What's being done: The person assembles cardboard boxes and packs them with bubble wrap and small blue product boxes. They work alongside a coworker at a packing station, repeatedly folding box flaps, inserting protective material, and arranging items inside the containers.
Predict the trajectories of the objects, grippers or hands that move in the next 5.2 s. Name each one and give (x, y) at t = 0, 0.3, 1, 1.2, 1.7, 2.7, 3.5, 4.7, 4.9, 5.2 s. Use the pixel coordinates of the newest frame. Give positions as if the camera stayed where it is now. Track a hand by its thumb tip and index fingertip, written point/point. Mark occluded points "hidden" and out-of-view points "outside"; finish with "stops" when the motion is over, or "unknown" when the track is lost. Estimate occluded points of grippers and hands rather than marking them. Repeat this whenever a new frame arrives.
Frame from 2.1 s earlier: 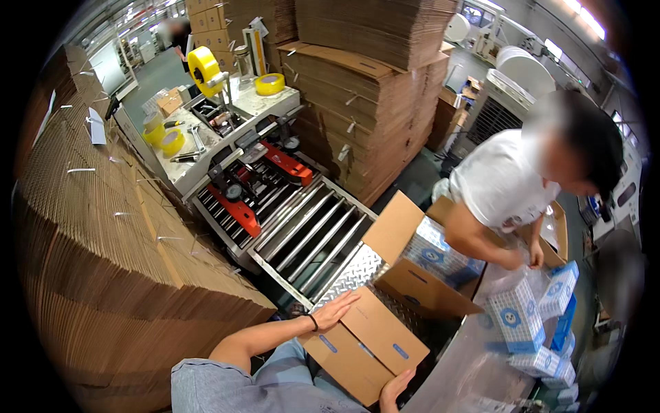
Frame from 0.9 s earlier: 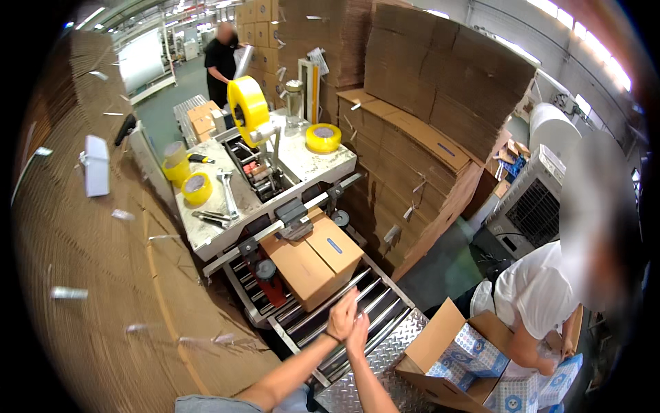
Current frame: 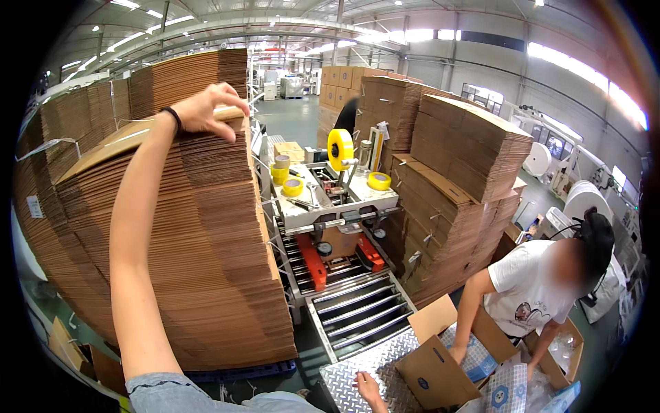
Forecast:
brown cardboard box: (144, 136) (151, 98) (421, 370) (405, 370) (410, 396) (377, 358) (401, 402) stops
blue and white tissue pack: hidden hidden hidden hidden outside outside outside outside (387, 397) (341, 408)
blue and white tissue pack: hidden hidden hidden hidden hidden hidden hidden outside (544, 405) (412, 389)
left hand: (232, 144)/(245, 114) (283, 83)/(287, 76) (415, 286)/(425, 274) (399, 340)/(386, 332) (393, 342)/(402, 335) (348, 291)/(357, 305) (444, 342)/(449, 335) (417, 402)/(447, 391) (376, 398)/(397, 393) (334, 402)/(351, 400)
right hand: (359, 375)/(357, 375) (384, 375)/(383, 374) (440, 377)/(453, 369) (420, 393)/(435, 375) outside (385, 407)/(391, 405) outside outside outside (385, 389)/(395, 370)

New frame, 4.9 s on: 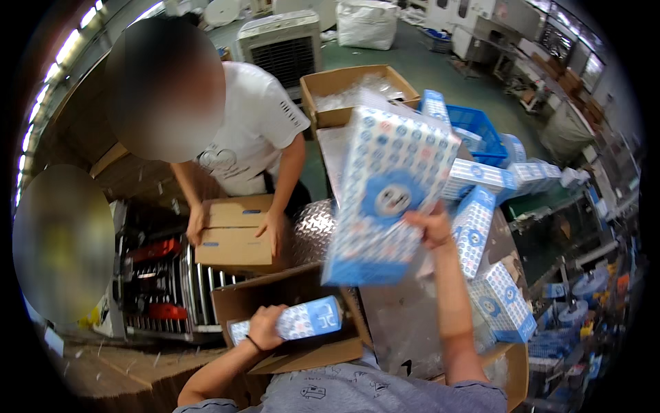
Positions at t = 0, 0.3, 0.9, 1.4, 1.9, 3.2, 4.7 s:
blue and white tissue pack: (289, 322) (310, 339) (323, 331) (323, 331) hidden hidden hidden
blue and white tissue pack: (390, 191) (278, 308) (329, 310) (329, 310) hidden hidden hidden
blue and white tissue pack: (470, 229) (470, 229) (472, 234) (416, 260) (323, 310) (307, 339) (307, 339)
blue and white tissue pack: (529, 178) (529, 178) (529, 178) (478, 188) (429, 229) (306, 306) (288, 329)
left hand: (287, 332)/(288, 310) (302, 344)/(303, 327) (356, 285)/(361, 281) (401, 277)/(425, 239) (278, 307)/(273, 280) (298, 305)/(300, 301) (268, 299)/(263, 283)
right hand: (400, 227)/(402, 195) (284, 315)/(265, 298) (475, 242)/(460, 228) (472, 198)/(471, 173) (427, 251)/(426, 209) (405, 298)/(407, 293) (305, 301)/(302, 292)

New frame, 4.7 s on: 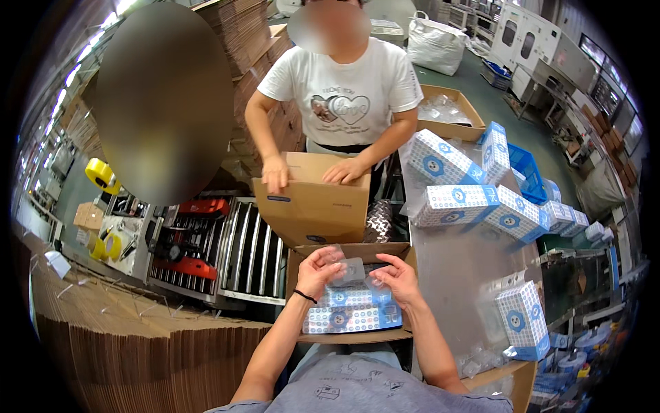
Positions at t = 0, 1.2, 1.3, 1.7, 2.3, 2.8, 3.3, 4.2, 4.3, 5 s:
brown cardboard box: (351, 294) (351, 294) (351, 294) (351, 294) (351, 294) (345, 289) (345, 291) (344, 294) (341, 295) (223, 226)
blue and white tissue pack: (457, 204) (450, 216) (451, 236) (363, 228) (341, 316) (346, 315) (346, 315) hidden hidden hidden
blue and white tissue pack: (514, 215) (502, 221) (497, 226) (484, 252) (426, 231) (342, 287) (342, 287) hidden hidden hidden
left hand: (337, 265)/(334, 249) (450, 227)/(441, 202) (455, 230)/(445, 223) (377, 267)/(373, 239) (337, 305)/(343, 282) (284, 290)/(292, 279) (358, 301)/(364, 280) (307, 278)/(297, 264) (306, 276)/(298, 263) (227, 226)/(220, 213)
right hand: (376, 272)/(374, 265) (515, 241)/(528, 227) (503, 226)/(519, 207) (485, 266)/(503, 236) (455, 262)/(446, 235) (357, 269)/(346, 256) (379, 263)/(367, 244) (392, 284)/(398, 276) (392, 287)/(398, 280) (258, 219)/(271, 209)

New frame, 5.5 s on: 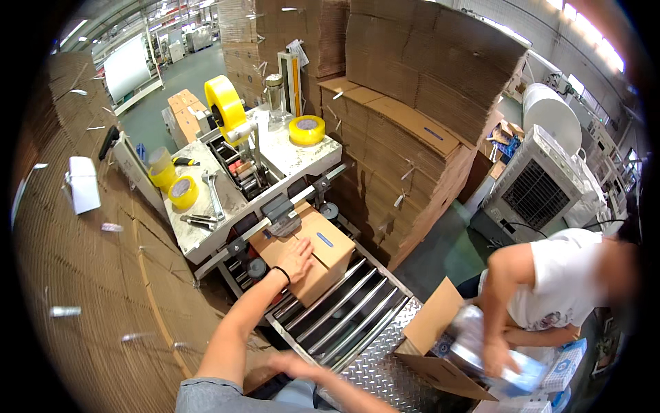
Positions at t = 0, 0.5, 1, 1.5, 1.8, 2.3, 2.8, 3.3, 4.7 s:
brown cardboard box: (304, 253) (275, 312) (275, 312) hidden hidden hidden hidden hidden hidden
brown cardboard box: hidden hidden hidden hidden hidden outside outside (413, 402) (377, 391)
left hand: (311, 262)/(311, 246) (291, 371)/(294, 358) unknown
right hand: (278, 358)/(275, 363) outside outside outside outside outside outside outside outside

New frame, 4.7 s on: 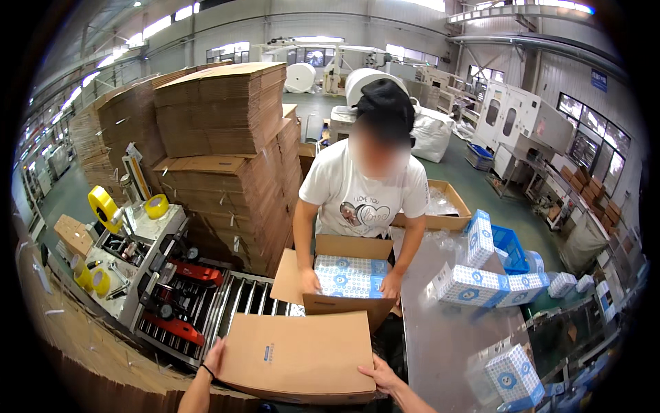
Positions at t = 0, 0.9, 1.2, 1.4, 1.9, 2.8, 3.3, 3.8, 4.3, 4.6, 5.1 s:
brown cardboard box: (297, 354) (360, 369) stops
blue and white tissue pack: (474, 286) (474, 286) (469, 271) (451, 284) (472, 251) (366, 386) (371, 383) stops
blue and white tissue pack: (524, 288) (524, 288) (524, 288) (524, 288) (488, 297) (354, 363) (373, 364) stops
blue and white tissue pack: hidden (550, 262) (550, 262) (550, 262) (550, 262) (550, 262) (550, 262) (478, 266) (462, 271) (461, 278) (448, 312)
blue and white tissue pack: hidden hidden hidden (518, 275) (518, 275) (518, 275) (518, 275) (518, 275) (518, 275) (518, 275) (491, 288)
left hand: (222, 341)/(236, 341) (287, 354)/(280, 342) (380, 306)/(387, 288) (415, 313)/(428, 285) (416, 280)/(424, 251) (339, 389)/(341, 381) (309, 412)/(310, 412) (321, 406)/(320, 405) (322, 411)/(320, 410) outside (445, 331)/(454, 305)
right hand: (353, 367)/(353, 358) (434, 347)/(433, 344) (447, 291)/(451, 265) (438, 302)/(440, 276) (461, 319)/(470, 287) (353, 370)/(342, 355) (366, 359)/(362, 347) (455, 279)/(462, 266) (438, 293)/(444, 265) (439, 298)/(443, 271) (482, 304)/(485, 279)

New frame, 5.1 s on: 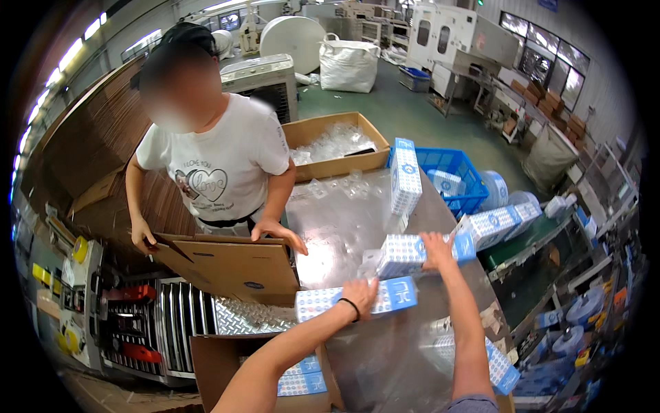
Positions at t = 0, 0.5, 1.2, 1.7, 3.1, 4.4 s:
blue and white tissue pack: (356, 299) (301, 386) (279, 396) stops
blue and white tissue pack: (425, 252) (398, 282) (265, 352) (271, 353) stops
blue and white tissue pack: hidden hidden hidden hidden (497, 235) (445, 253)
left hand: (364, 317)/(373, 281) (259, 385)/(268, 356) (281, 383)/(279, 364) (269, 374)/(265, 360) (420, 400)/(423, 393) (280, 380)/(282, 374)
right hand: (421, 267)/(419, 234) (406, 286)/(421, 245) (279, 355)/(251, 350) (268, 355)/(263, 348) (464, 390)/(465, 390) (462, 270)/(459, 248)

